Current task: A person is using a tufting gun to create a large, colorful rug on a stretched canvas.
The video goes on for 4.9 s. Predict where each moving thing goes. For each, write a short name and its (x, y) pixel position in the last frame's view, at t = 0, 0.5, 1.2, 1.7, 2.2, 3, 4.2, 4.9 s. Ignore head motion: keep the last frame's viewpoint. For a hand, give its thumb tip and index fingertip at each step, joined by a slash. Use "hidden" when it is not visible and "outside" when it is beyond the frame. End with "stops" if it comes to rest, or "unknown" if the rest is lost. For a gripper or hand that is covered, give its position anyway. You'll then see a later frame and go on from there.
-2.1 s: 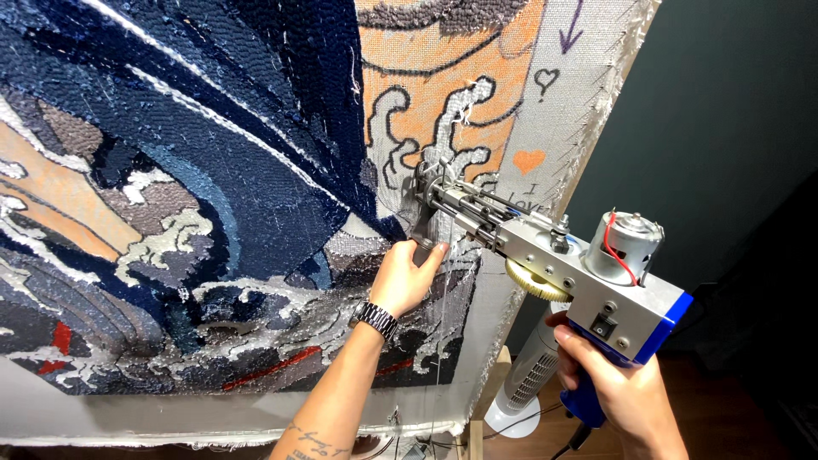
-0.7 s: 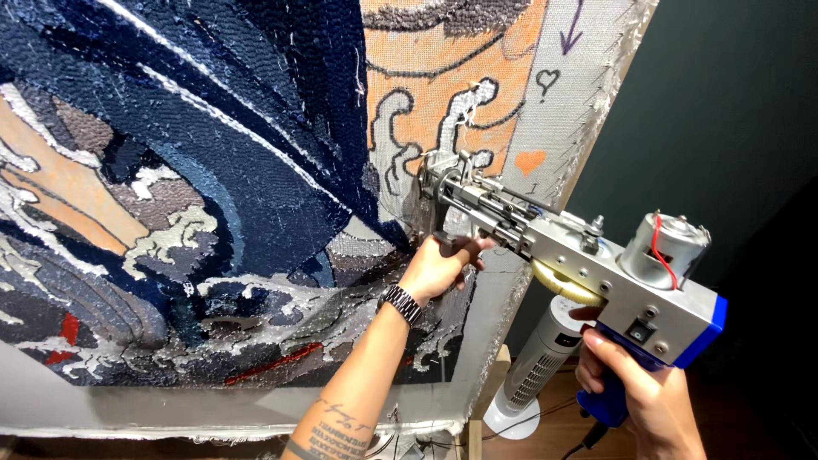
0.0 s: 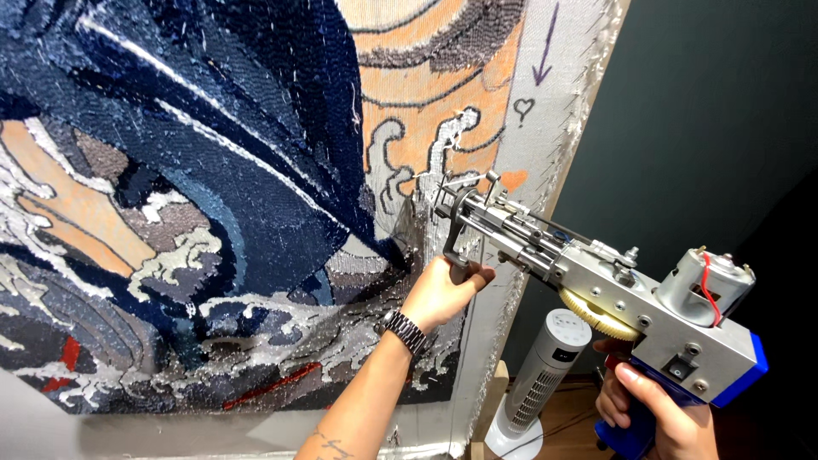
silver and blue tufting gun: (626, 307) (599, 267) (589, 223) (579, 228) (557, 245) (549, 242) (519, 229) (520, 222)
left hand: (491, 273)/(493, 278) (460, 247)/(466, 259) (454, 214)/(451, 232) (440, 221)/(452, 224) (431, 241)/(444, 242) (427, 238)/(441, 241) (407, 228)/(410, 240) (404, 221)/(405, 232)
right hand: (622, 365)/(595, 346) (600, 338)/(574, 319) (588, 292)/(572, 281) (581, 296)/(561, 281) (564, 306)/(546, 294) (552, 301)/(537, 292) (521, 289)/(510, 283) (522, 284)/(516, 282)

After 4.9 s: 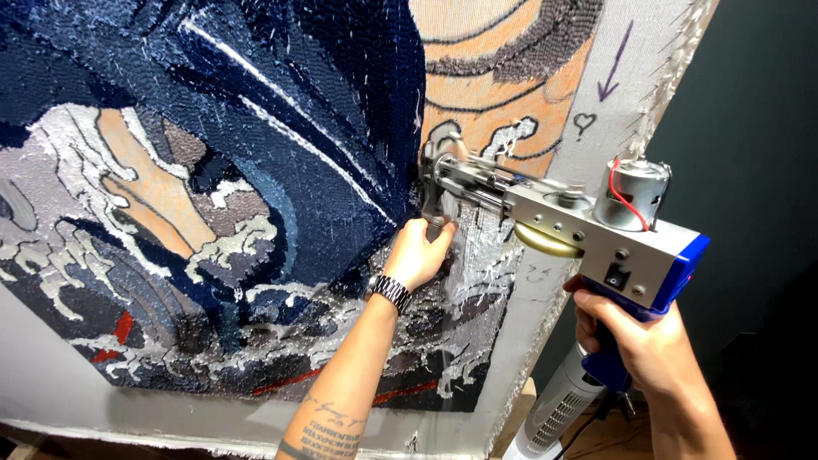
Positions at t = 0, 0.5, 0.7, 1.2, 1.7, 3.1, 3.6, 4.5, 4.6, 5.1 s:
silver and blue tufting gun: (575, 234) (580, 220) (582, 223) (609, 250) (636, 259) (582, 245) (576, 244) (583, 216) (588, 223) (632, 248)
left hand: (453, 226)/(452, 237) (455, 211)/(450, 233) (459, 214)/(452, 228) (483, 226)/(487, 232) (487, 249)/(497, 251) (473, 241)/(470, 244) (464, 233)/(470, 238) (466, 207)/(464, 224) (469, 210)/(469, 219) (489, 229)/(485, 237)
right hand: (578, 295)/(571, 293) (580, 283)/(570, 281) (583, 284)/(567, 272) (617, 312)/(597, 294) (650, 328)/(617, 307) (586, 308)/(583, 295) (583, 307)/(580, 294) (590, 285)/(584, 277) (593, 285)/(575, 270) (642, 315)/(623, 285)

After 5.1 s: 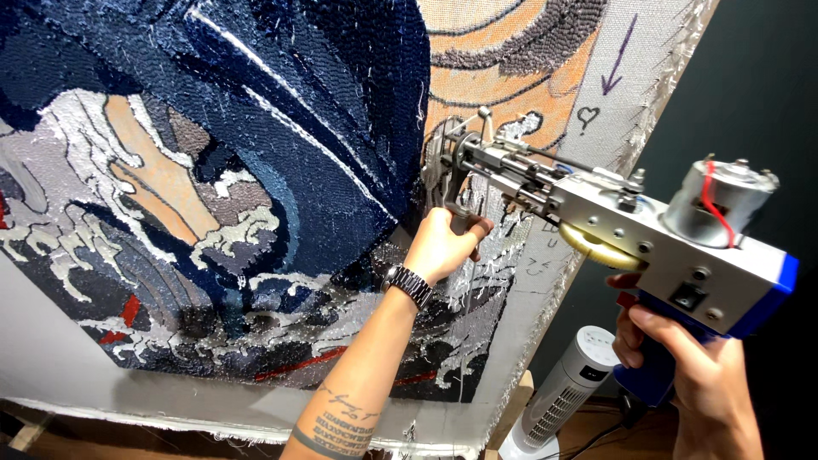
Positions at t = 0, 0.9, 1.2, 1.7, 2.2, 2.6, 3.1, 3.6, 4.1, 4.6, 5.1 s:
silver and blue tufting gun: (631, 244) (602, 248) (606, 252) (595, 240) (582, 231) (582, 221) (589, 211) (599, 209) (638, 234) (653, 243) (617, 243)
left hand: (490, 222)/(485, 230) (484, 236)/(481, 256) (485, 236)/(483, 252) (471, 231)/(474, 238) (465, 222)/(469, 234) (464, 214)/(462, 229) (471, 201)/(453, 224) (471, 199)/(479, 197) (488, 213)/(493, 223) (490, 232)/(493, 245) (481, 241)/(474, 255)
right hand: (638, 311)/(621, 281) (612, 314)/(610, 291) (615, 315)/(599, 295) (601, 301)/(589, 287) (585, 295)/(590, 280) (587, 288)/(589, 274) (589, 280)/(589, 270) (599, 276)/(584, 256) (642, 309)/(612, 279) (658, 320)/(628, 288) (628, 310)/(602, 285)

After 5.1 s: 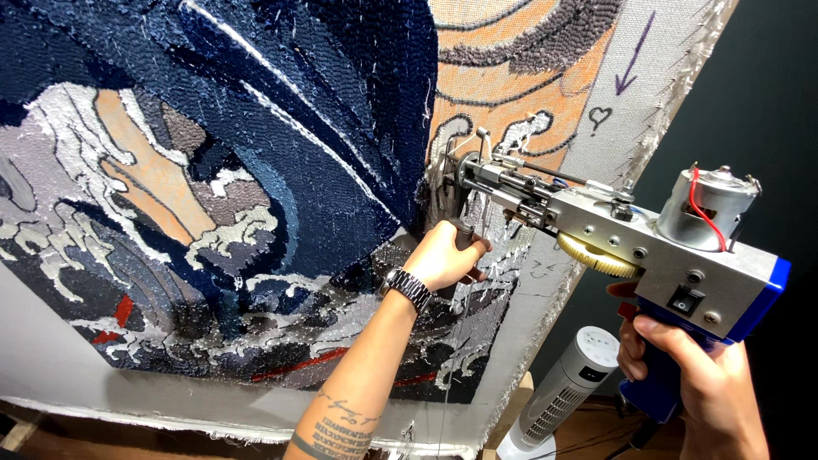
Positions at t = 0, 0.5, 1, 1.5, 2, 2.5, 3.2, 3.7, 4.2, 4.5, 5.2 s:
silver and blue tufting gun: (629, 249) (612, 235) (608, 240) (629, 245) (602, 234) (605, 230) (624, 209) (644, 225) (683, 251) (647, 249) (618, 234)
left hand: (486, 244)/(478, 259) (490, 222)/(471, 241) (482, 219)/(484, 231) (491, 225)/(490, 246) (483, 216)/(483, 228) (482, 213)/(462, 239) (483, 195)/(468, 217) (489, 210)/(497, 217) (511, 224)/(504, 243) (500, 232)/(497, 251) (489, 221)/(490, 236)
right hand: (641, 320)/(612, 292) (618, 304)/(622, 286) (615, 308)/(613, 283) (640, 315)/(611, 290) (610, 301)/(602, 280) (615, 299)/(621, 289) (628, 283)/(620, 277) (652, 301)/(621, 277) (694, 335)/(654, 297) (663, 325)/(650, 298) (630, 308)/(630, 286)

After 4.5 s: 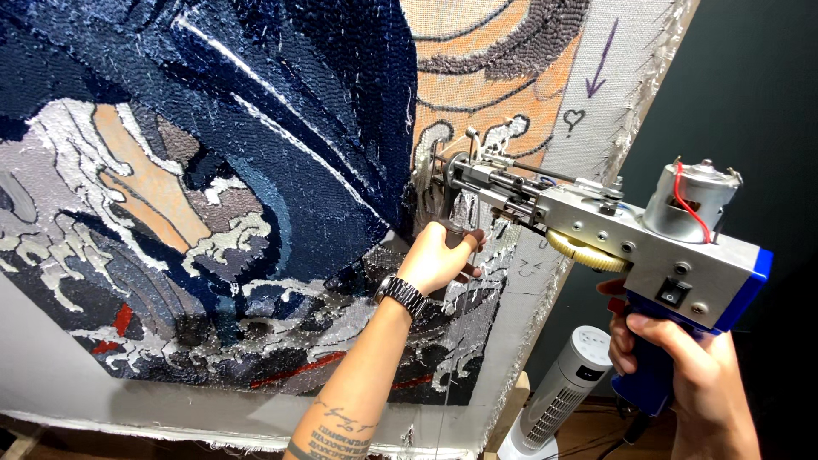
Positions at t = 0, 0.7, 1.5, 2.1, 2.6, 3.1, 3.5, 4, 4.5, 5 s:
silver and blue tufting gun: (620, 244) (594, 230) (578, 230) (576, 224) (577, 215) (578, 213) (578, 212) (587, 235) (590, 243) (572, 232)
left hand: (482, 233)/(481, 251) (473, 222)/(475, 237) (464, 214)/(451, 236) (463, 212)/(464, 227) (460, 214)/(453, 236) (462, 212)/(452, 233) (463, 212)/(454, 233) (466, 222)/(459, 243) (468, 224)/(466, 242) (461, 215)/(450, 232)
right hand: (635, 316)/(624, 291) (604, 301)/(604, 280) (586, 295)/(582, 278) (585, 294)/(584, 286) (587, 287)/(591, 267) (590, 288)/(580, 271) (590, 288)/(579, 277) (601, 304)/(604, 282) (601, 314)/(600, 287) (575, 295)/(564, 283)

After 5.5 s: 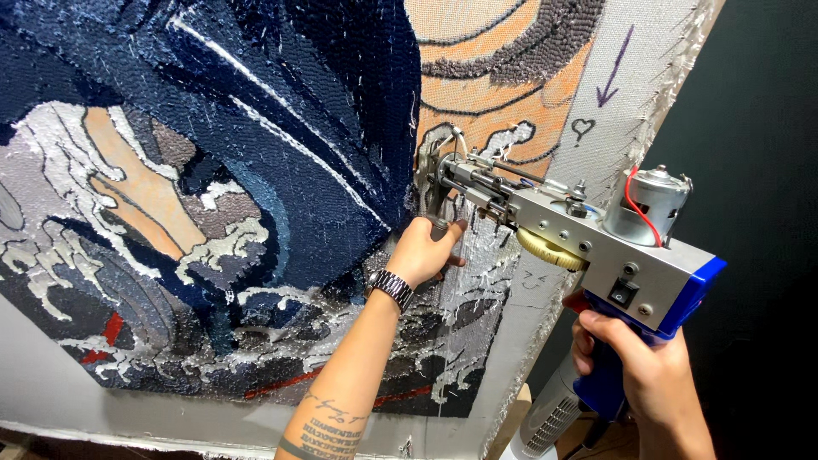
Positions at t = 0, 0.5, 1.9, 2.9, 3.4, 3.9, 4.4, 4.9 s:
silver and blue tufting gun: (580, 244) (534, 280) (580, 231) (652, 274) (635, 290) (632, 282) (615, 263) (579, 248)
left hand: (466, 224)/(446, 244) (455, 229)/(453, 243) (456, 200)/(445, 217) (493, 235)/(496, 248) (490, 266)/(486, 278) (488, 258)/(483, 274) (481, 251)/(476, 266) (483, 227)/(464, 245)
right hand: (584, 315)/(577, 307) (525, 364)/(531, 349) (567, 300)/(557, 295) (649, 356)/(618, 308) (643, 370)/(612, 329) (639, 360)/(619, 322) (620, 343)/(599, 310) (586, 320)/(580, 286)

